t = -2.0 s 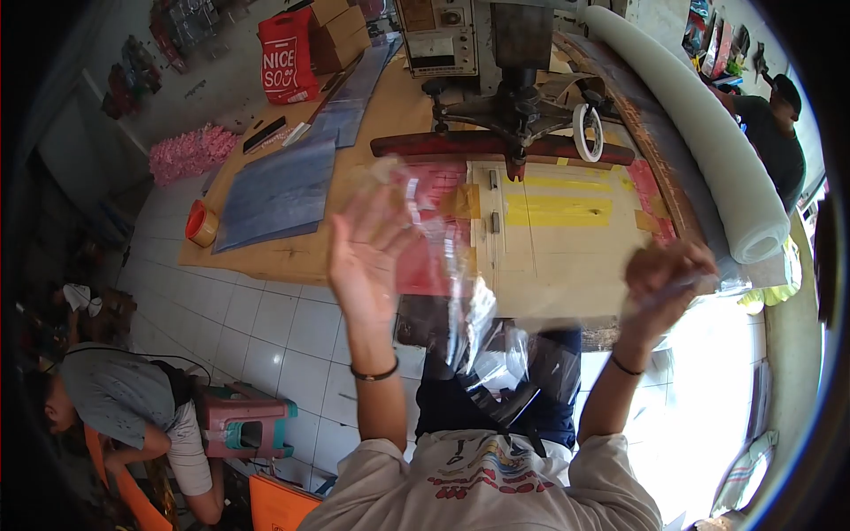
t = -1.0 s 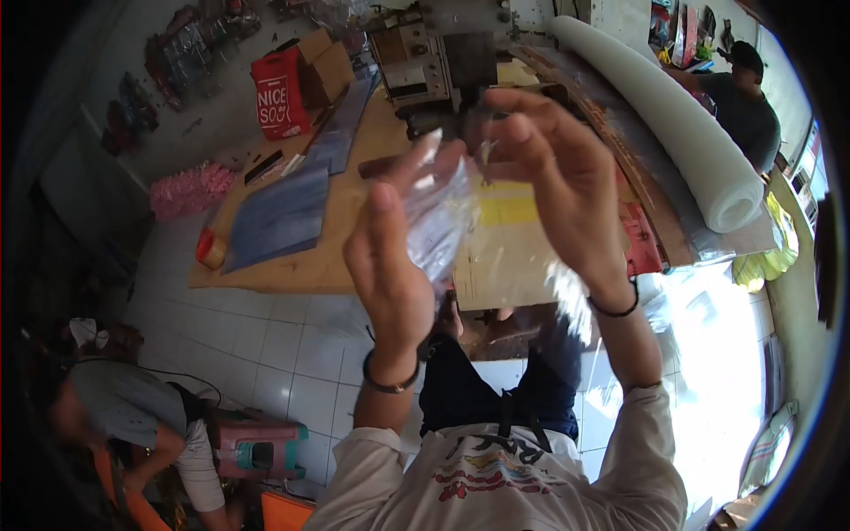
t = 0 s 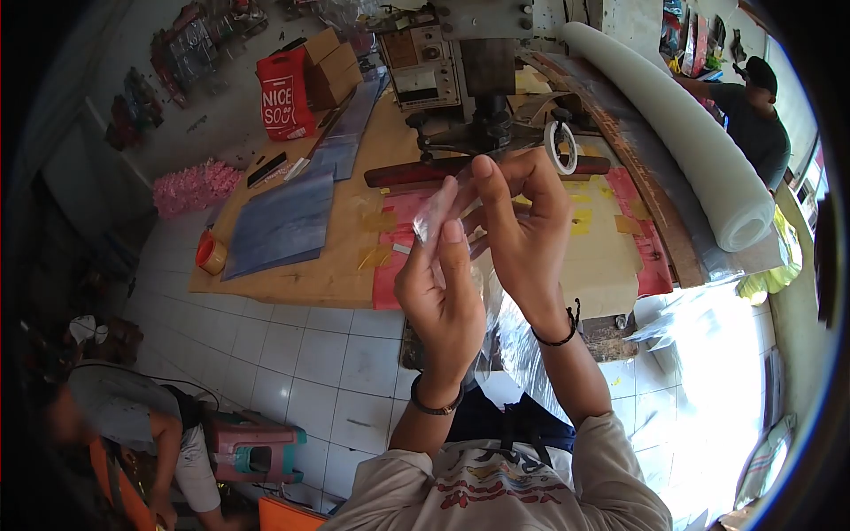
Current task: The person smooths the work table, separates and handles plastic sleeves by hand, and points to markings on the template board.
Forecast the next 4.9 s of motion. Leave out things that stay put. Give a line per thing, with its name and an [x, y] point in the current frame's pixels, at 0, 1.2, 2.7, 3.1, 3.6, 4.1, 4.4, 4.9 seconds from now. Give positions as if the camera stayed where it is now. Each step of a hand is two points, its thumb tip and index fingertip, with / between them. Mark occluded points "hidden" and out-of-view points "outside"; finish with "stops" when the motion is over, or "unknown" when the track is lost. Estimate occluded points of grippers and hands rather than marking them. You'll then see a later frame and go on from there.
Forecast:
long clear plastic sleeve: [502, 305] [599, 233] [528, 314] [523, 303] [530, 300] [510, 330] [518, 304] [515, 286]
left hand: [454, 229]/[446, 180] [482, 346]/[479, 339] [522, 271]/[519, 276] [523, 281]/[522, 279] [503, 284]/[515, 281] [401, 296]/[416, 289] [512, 317]/[506, 283] [503, 299]/[484, 265]
right hand: [470, 170]/[484, 184] [703, 100]/[682, 83] [539, 243]/[540, 247] [539, 241]/[541, 246] [548, 231]/[547, 235] [570, 212]/[578, 200] [534, 225]/[535, 197] [512, 239]/[511, 215]

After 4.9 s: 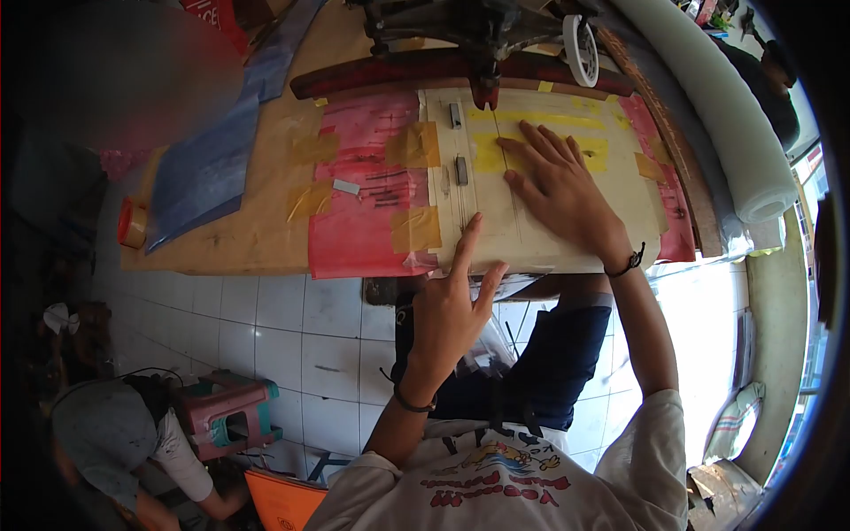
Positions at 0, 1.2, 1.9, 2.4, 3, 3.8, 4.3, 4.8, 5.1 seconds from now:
left hand: [501, 266]/[475, 215] [483, 248]/[470, 207] [485, 248]/[473, 211] [484, 250]/[470, 207] [485, 257]/[470, 216] [483, 257]/[473, 219] [484, 258]/[473, 220] [480, 269]/[471, 233] [477, 274]/[470, 239]
right hand: [514, 176]/[509, 141] [486, 140]/[486, 108] [469, 116]/[464, 95] [511, 167]/[505, 139] [531, 189]/[525, 161] [528, 188]/[521, 158] [529, 189]/[522, 159] [554, 188]/[549, 174] [546, 224]/[544, 206]

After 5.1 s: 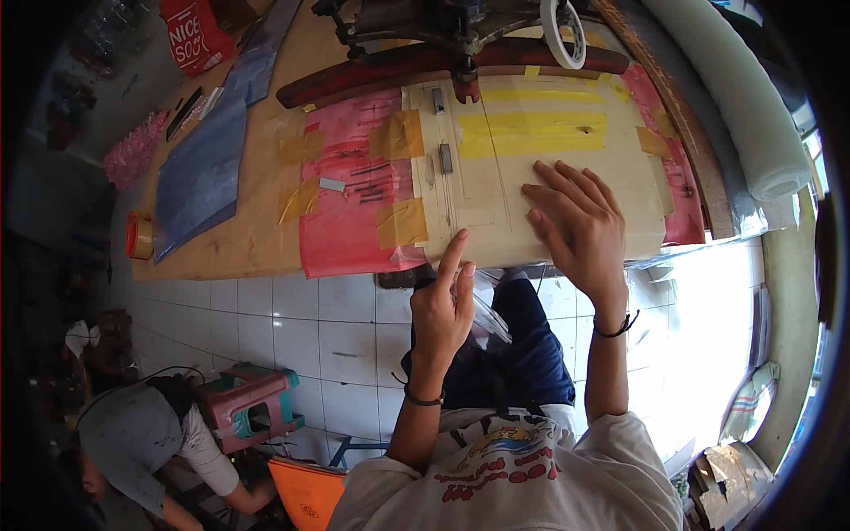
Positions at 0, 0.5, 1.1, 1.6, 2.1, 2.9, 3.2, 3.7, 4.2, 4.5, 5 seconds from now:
left hand: [469, 264]/[459, 229] [472, 267]/[462, 230] [479, 273]/[463, 230] [483, 277]/[470, 233] [486, 263]/[470, 217] [483, 253]/[470, 215] [483, 267]/[479, 249] [483, 260]/[480, 247] stops
right hand: [537, 211]/[535, 192] [541, 208]/[535, 190] [541, 211]/[536, 191] [541, 212]/[538, 193] [540, 213]/[539, 195] [486, 154]/[485, 115] [503, 124]/[505, 96] [502, 115]/[506, 77] [522, 128]/[507, 107] [498, 145]/[489, 109] [498, 157]/[517, 110]

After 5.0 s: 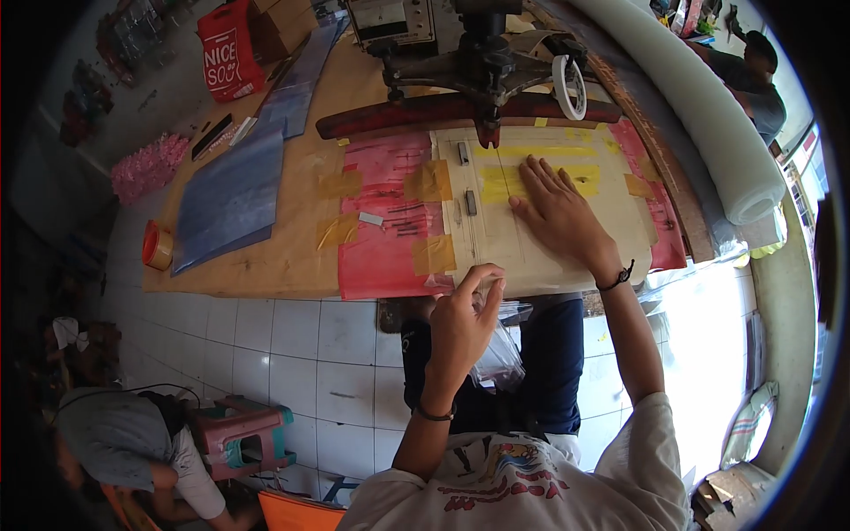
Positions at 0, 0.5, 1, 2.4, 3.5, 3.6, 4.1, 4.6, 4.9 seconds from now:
left hand: [499, 285]/[494, 275] [501, 284]/[497, 273] [493, 280]/[485, 251] [488, 275]/[482, 248] [487, 275]/[483, 250] [488, 274]/[484, 248] [487, 273]/[485, 248] [490, 278]/[485, 253] [489, 280]/[484, 255]
right hand: [513, 202]/[527, 164] [503, 200]/[509, 161] [496, 190]/[491, 158] [524, 225]/[518, 199] [532, 246]/[527, 216] [531, 247]/[527, 217] unknown

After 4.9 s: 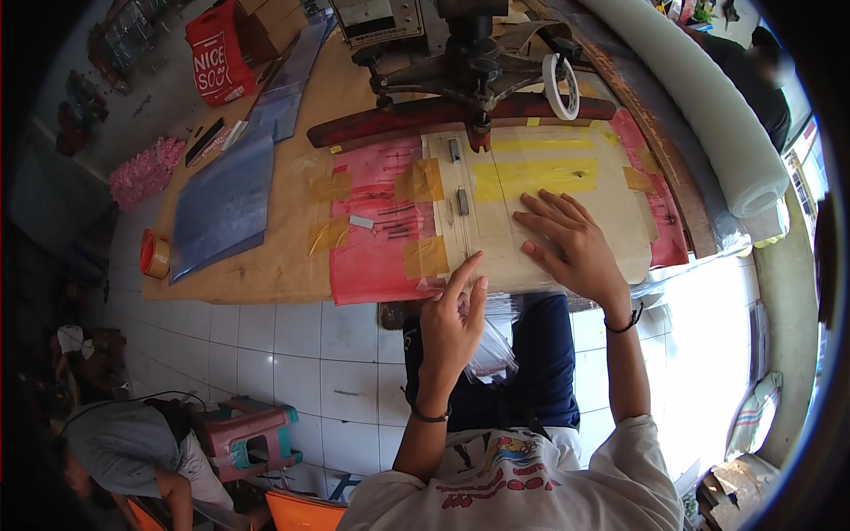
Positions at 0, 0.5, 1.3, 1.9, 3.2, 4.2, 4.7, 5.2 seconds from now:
long clear plastic sleeve: [503, 264] [506, 264] [508, 277] [512, 276] [509, 272] [504, 315] [499, 343] [427, 424]
left hand: [482, 282]/[477, 256] [481, 282]/[476, 258] [485, 302]/[478, 269] [485, 302]/[477, 269] [490, 293]/[481, 258] [493, 301]/[469, 296] [515, 368]/[524, 365] outside

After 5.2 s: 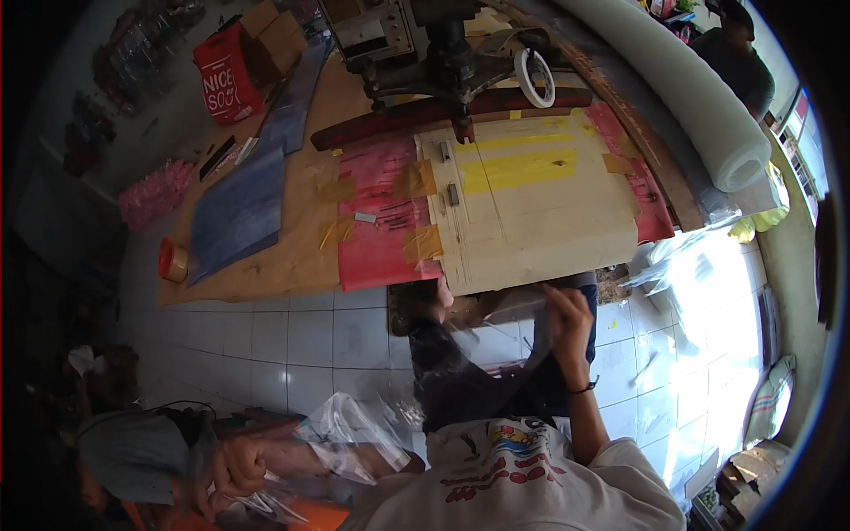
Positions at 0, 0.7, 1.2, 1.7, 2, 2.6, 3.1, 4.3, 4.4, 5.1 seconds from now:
long clear plastic sleeve: [425, 385] [494, 295] [508, 259] [505, 248] [503, 247] stops
left hand: [222, 498]/[236, 495] [476, 368]/[459, 346] [511, 281]/[490, 240] [496, 260]/[478, 230] [489, 256]/[472, 226] [477, 256]/[466, 229] [478, 256]/[466, 230] [480, 264]/[470, 243] stops
right hand: [552, 302]/[548, 289] [527, 206]/[524, 197] [521, 182]/[499, 161] [469, 166]/[464, 140] [465, 157]/[462, 136] [467, 154]/[463, 135] [462, 152]/[468, 136] [458, 153]/[465, 135] [457, 153]/[465, 134] [466, 161]/[460, 145]

